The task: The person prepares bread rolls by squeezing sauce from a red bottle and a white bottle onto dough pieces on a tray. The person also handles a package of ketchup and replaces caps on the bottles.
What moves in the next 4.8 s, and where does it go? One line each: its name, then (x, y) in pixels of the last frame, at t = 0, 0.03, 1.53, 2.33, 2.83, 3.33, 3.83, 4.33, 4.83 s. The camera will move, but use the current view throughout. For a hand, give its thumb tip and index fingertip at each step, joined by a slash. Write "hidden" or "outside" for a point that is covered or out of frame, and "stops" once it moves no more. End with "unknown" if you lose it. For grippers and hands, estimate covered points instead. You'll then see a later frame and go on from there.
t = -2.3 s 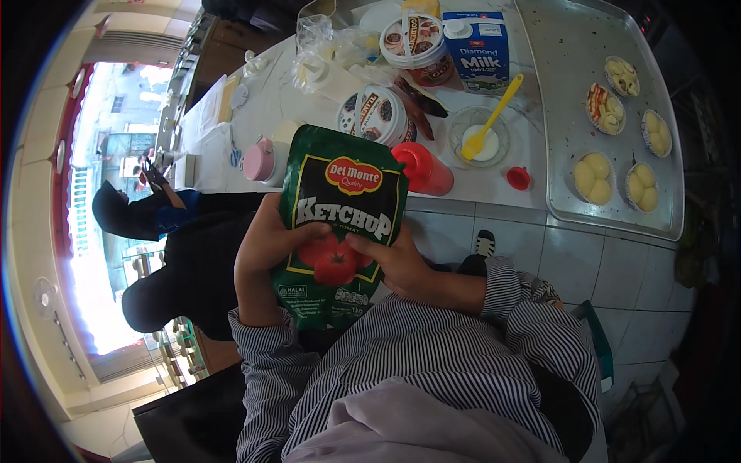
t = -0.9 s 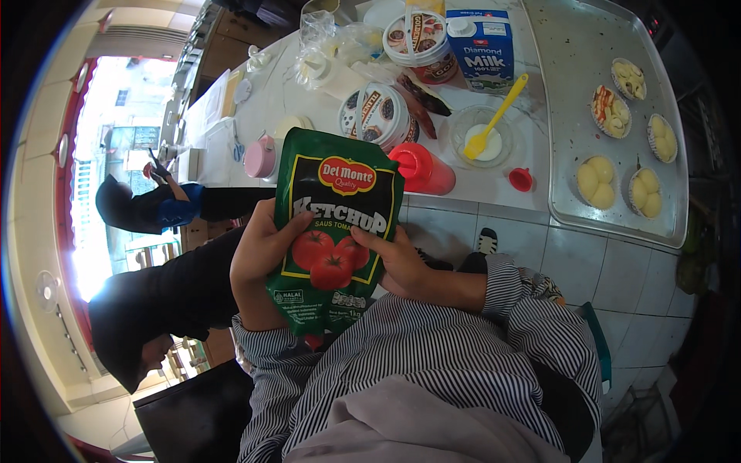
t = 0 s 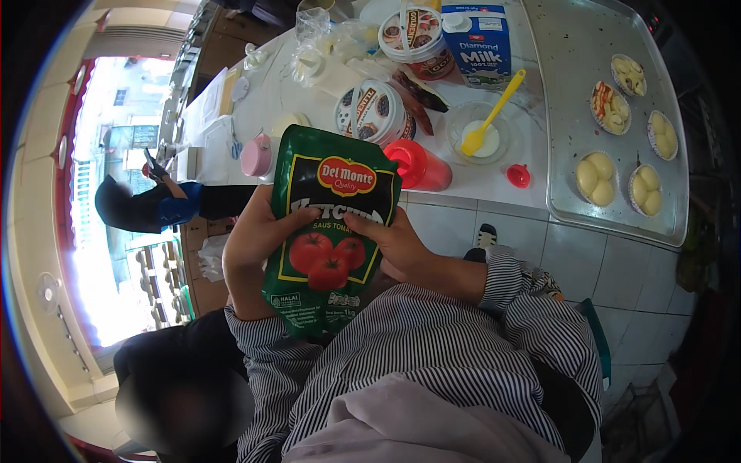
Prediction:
left hand: (322, 218)/(307, 185) (322, 219)/(306, 185) (314, 177)/(306, 158) (305, 194)/(297, 172) (305, 186)/(299, 164) (310, 184)/(301, 161) (311, 180)/(301, 158) (314, 181)/(311, 163) (330, 189)/(326, 166)
right hand: (348, 215)/(343, 196) (348, 214)/(343, 196) (356, 201)/(339, 196) (360, 190)/(341, 183) (355, 195)/(339, 190) (360, 192)/(342, 191) (369, 189)/(343, 192) (376, 174)/(345, 172) (385, 172)/(349, 171)

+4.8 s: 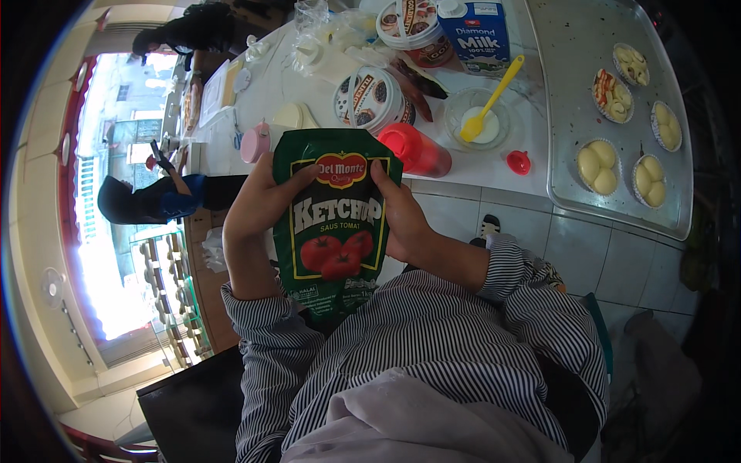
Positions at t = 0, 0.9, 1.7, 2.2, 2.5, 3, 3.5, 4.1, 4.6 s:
green Del Monte ketchup pouch: (336, 221) (341, 211) (349, 214) (332, 241) (312, 242) (363, 145) (359, 116) (406, 188) (324, 224)
white floral flask with pink lid: (257, 144) (257, 144) (257, 144) (257, 144) (257, 144) (257, 144) (301, 139) (285, 141) (285, 141)
left hand: (323, 173)/(319, 150) (323, 160)/(325, 146) (330, 165)/(335, 154) (304, 216)/(307, 202) (283, 238)/(285, 228) (315, 179)/(283, 166) (348, 158)/(314, 138) (303, 206)/(258, 190) (307, 231)/(302, 233)
right hand: (379, 156)/(345, 156) (383, 152)/(348, 158) (387, 156)/(349, 165) (348, 217)/(336, 214) (343, 248)/(332, 232) (369, 165)/(369, 154) (365, 142)/(366, 134) (406, 215)/(410, 209) (367, 214)/(366, 198)

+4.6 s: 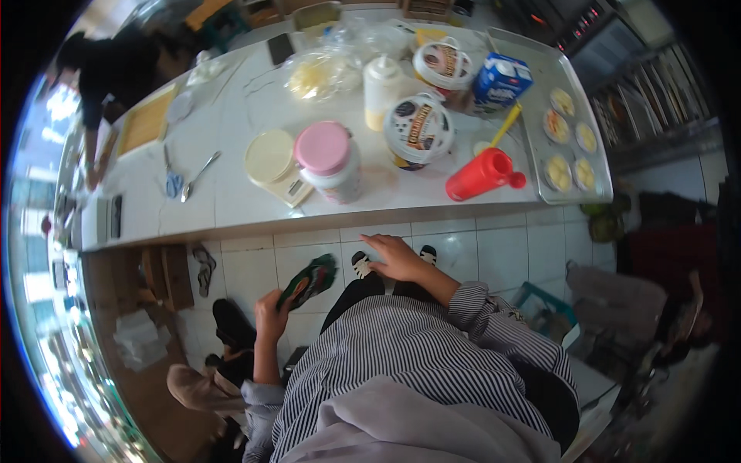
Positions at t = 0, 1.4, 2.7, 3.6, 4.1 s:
red nozzle cap: (518, 181) (523, 170) (505, 163) stops
right hand: (371, 258)/(366, 240) (513, 177)/(535, 166) (474, 187)/(519, 166) stops

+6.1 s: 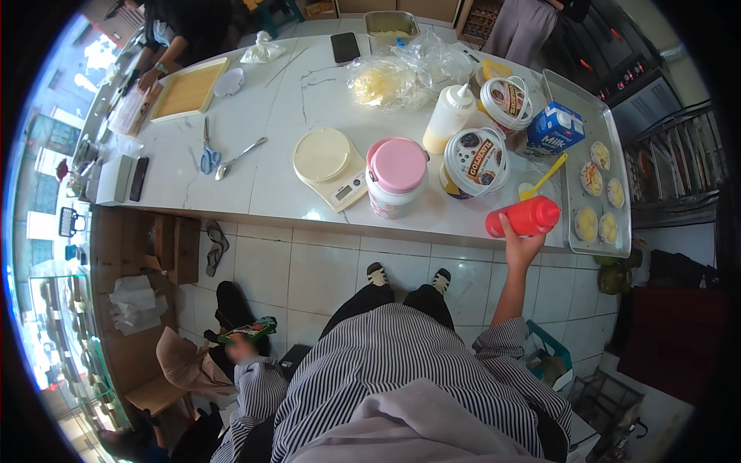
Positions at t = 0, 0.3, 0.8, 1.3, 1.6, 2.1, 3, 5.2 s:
red squeeze bottle: (519, 219) (522, 218) (517, 216) (518, 216) (498, 249) (500, 289) (590, 311) (666, 276)
red nozzle cap: (548, 213) (548, 215) (541, 211) (538, 210) (504, 237) (503, 282) (592, 302) (671, 270)
left hand: (235, 333)/(231, 342) (233, 328)/(228, 335) (235, 324)/(228, 330) (241, 325)/(234, 331) (293, 255)/(280, 243) (513, 293)/(493, 272) (600, 323)/(589, 291) (649, 275)/(647, 249)
right hand: (502, 212)/(533, 203) (503, 213)/(532, 203) (499, 214)/(526, 202) (501, 212)/(526, 201) (477, 248)/(500, 227) (479, 298)/(501, 270) (573, 319)/(591, 287) (661, 291)/(667, 262)

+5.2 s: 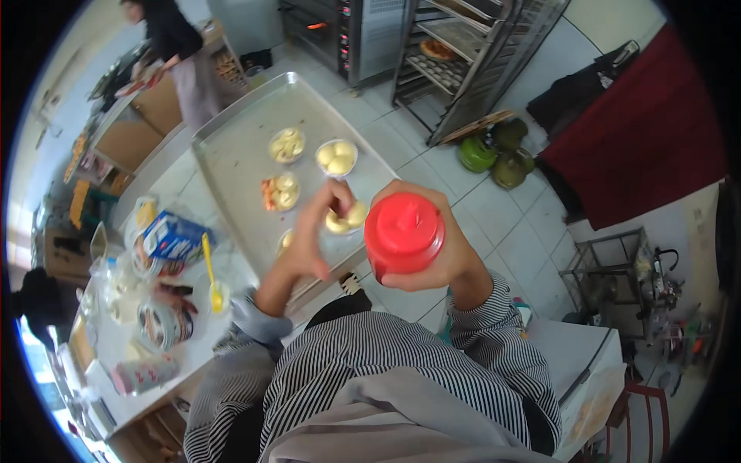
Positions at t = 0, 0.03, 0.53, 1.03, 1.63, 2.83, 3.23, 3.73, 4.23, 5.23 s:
red squeeze bottle: (403, 241) (412, 226) (412, 112) (382, 61) (255, 146) (248, 137) (249, 147) (248, 145) (250, 138) (263, 131)
red nozzle cap: (406, 222) (418, 204) (435, 58) hidden hidden hidden hidden hidden hidden hidden
left hand: (359, 275)/(356, 222) (364, 261)/(365, 214) (415, 165)/(382, 135) (349, 230)/(314, 238) (389, 334)/(381, 340) (391, 316)/(384, 322) (392, 316)/(386, 321) (394, 314)/(388, 319) stops
right hand: (390, 289)/(371, 227) (396, 270)/(380, 207) (404, 142)/(411, 131) (349, 89)/(352, 41) (249, 166)/(239, 144) (241, 157)/(232, 135) (246, 169)/(233, 149) (244, 165)/(233, 144) (245, 158)/(236, 137) (255, 154)/(245, 132)

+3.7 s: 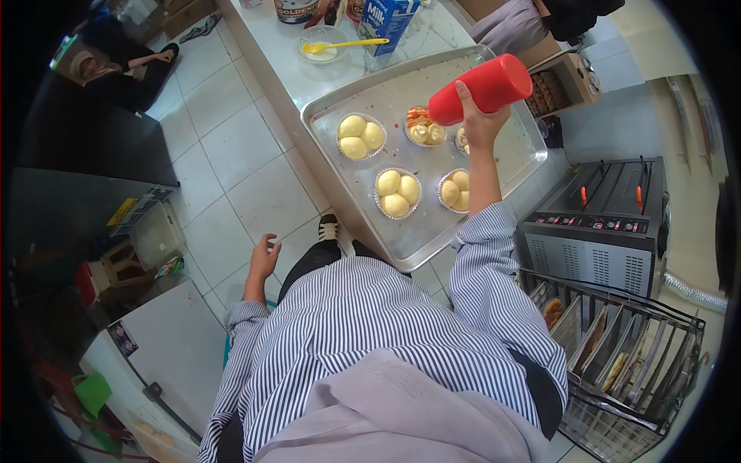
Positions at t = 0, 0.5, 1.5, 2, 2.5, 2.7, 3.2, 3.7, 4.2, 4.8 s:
red squeeze bottle: (482, 89) (489, 92) (496, 106) (485, 110) (539, 115) (517, 109) (505, 104) (499, 103) (500, 101) (506, 101)
left hand: (279, 240)/(273, 234) (279, 243)/(274, 236) (278, 245)/(273, 239) (283, 248)/(277, 242) (279, 269)/(276, 270) (287, 271)/(284, 271) (316, 293)/(313, 293) (328, 291)/(326, 292) stops
right hand: (461, 81)/(484, 73) (468, 83)/(491, 77) (471, 95)/(495, 88) (467, 102)/(492, 96) (527, 100)/(546, 103) (501, 99)/(518, 95) (488, 99)/(501, 90) (483, 101)/(493, 90) (483, 99)/(492, 88) (490, 99)/(502, 88)

